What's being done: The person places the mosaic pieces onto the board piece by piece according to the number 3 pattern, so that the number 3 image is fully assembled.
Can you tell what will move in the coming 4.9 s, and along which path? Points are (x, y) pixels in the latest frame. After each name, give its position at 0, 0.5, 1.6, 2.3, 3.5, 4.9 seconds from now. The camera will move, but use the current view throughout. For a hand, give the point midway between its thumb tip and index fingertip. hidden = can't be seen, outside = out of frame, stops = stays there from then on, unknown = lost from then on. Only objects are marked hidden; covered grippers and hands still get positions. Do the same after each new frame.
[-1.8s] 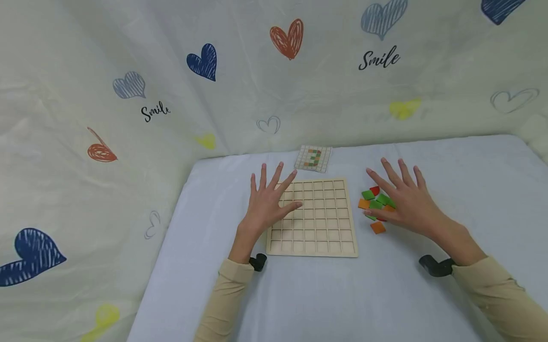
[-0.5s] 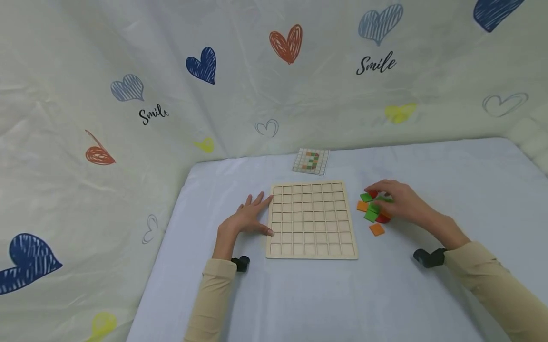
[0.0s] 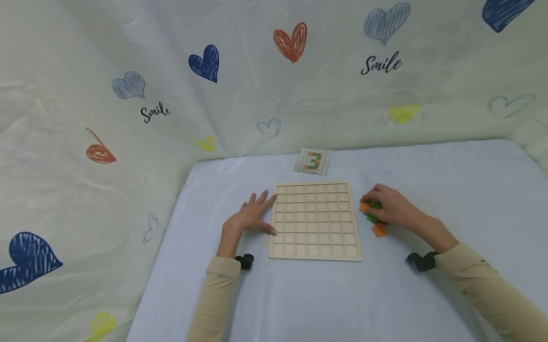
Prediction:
orange square tile: (365, 207) (364, 207) (328, 194) (312, 194) (303, 198) (304, 198)
right hand: (371, 210) (369, 205) (337, 194) (320, 195) (311, 199) (349, 197)

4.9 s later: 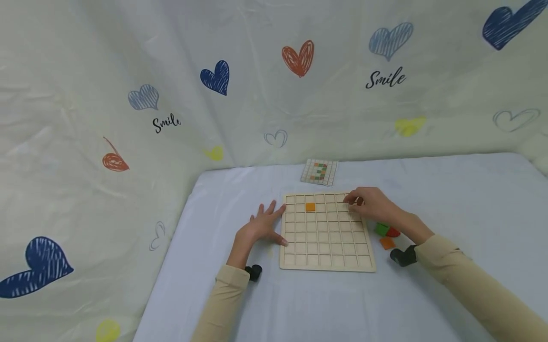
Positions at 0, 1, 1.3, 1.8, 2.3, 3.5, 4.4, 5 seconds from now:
green square tile: hidden (375, 209) (376, 209) (376, 209) (362, 205) (331, 205) (320, 207) (321, 207)
right hand: (355, 207) (382, 211) (382, 212) (382, 208) (370, 205) (339, 204) (329, 208) (333, 208)

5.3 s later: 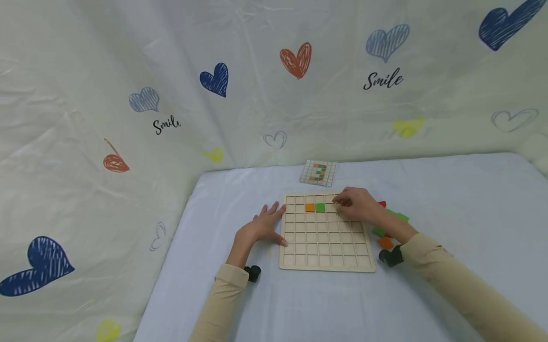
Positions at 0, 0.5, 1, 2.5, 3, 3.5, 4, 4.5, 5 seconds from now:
red quarter-circle tile: (383, 204) (382, 205) (381, 206) (371, 201) (356, 202) (340, 203) (330, 206) stops
right hand: (344, 207) (369, 207) (390, 203) (379, 202) (365, 202) (347, 203) (338, 205) stops

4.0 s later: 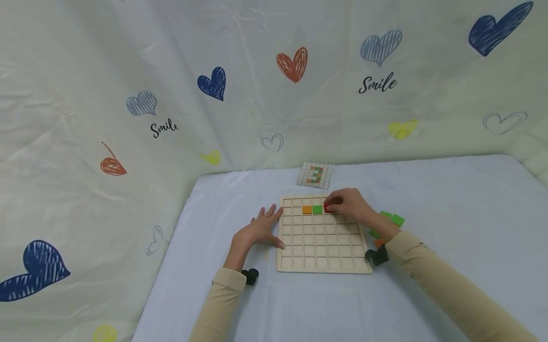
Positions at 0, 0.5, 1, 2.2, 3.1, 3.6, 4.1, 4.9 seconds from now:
green square tile: (379, 224) (379, 224) (379, 224) (379, 224) (379, 223) (376, 223) (364, 217) (347, 215)
right hand: (335, 207) (333, 207) (334, 206) (374, 212) (385, 223) (383, 220) (374, 216) (356, 215)

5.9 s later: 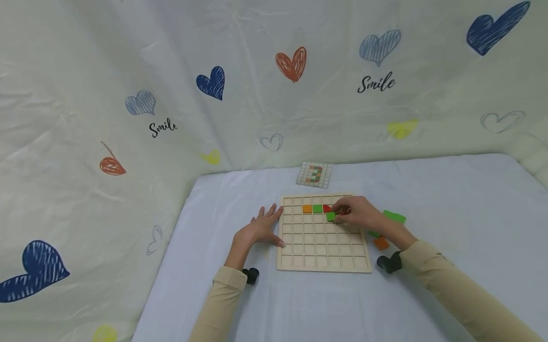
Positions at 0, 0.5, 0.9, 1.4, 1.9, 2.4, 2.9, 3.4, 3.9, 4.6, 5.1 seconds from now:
orange square tile: (381, 243) (381, 243) (381, 243) (381, 243) (381, 243) (381, 243) (381, 244) (382, 243) (380, 242) (376, 240) (366, 235)
right hand: (340, 217) (339, 218) (340, 218) (353, 217) (369, 226) (380, 239) (387, 246) (387, 246) (385, 242) (383, 240) (377, 237)

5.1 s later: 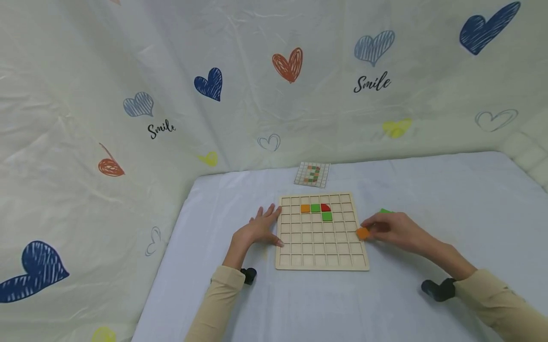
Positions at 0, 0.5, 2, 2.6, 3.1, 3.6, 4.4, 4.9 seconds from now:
orange square tile: (363, 233) (350, 227) (327, 224) stops
right hand: (374, 235) (359, 229) (337, 227) (338, 227) (348, 221) (363, 221) (377, 228) (377, 229)

